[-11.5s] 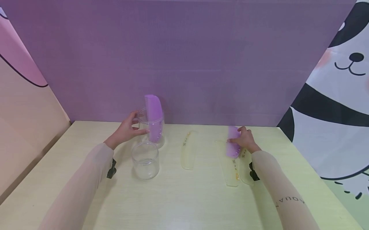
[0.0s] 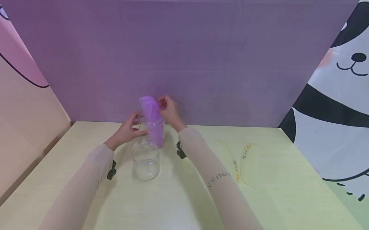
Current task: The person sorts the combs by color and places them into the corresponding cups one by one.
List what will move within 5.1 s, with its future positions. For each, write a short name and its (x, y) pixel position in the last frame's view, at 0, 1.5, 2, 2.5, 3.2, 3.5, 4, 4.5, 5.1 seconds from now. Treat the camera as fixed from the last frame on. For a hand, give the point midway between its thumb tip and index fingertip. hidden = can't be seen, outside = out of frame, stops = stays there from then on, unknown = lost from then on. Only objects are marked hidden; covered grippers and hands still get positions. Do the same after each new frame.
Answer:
left hand: (155, 121) (150, 124) (146, 131) (145, 139) (148, 152) (151, 154) stops
right hand: (167, 106) (177, 106) (191, 114) (199, 125) (201, 135) stops

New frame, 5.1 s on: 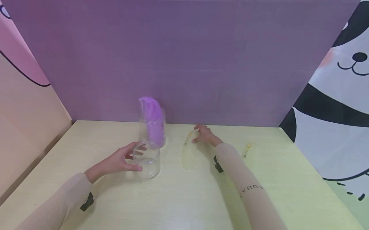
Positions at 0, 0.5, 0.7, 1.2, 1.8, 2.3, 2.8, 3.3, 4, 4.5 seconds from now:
pale yellow comb: (189, 149) (189, 150) (189, 149) (189, 149) (189, 147) (191, 145) (192, 142) (194, 138) (194, 133) (193, 129)
right hand: (200, 134) (201, 133) (201, 132) (202, 130) (202, 127) (204, 123) (205, 120) (207, 117) (207, 111) (205, 107)

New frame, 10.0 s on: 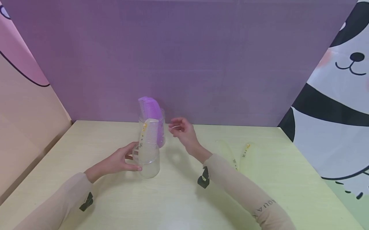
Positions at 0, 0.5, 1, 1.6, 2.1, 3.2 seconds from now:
right hand: (178, 125) (199, 129) (220, 134) (232, 139) (230, 143) (227, 145)

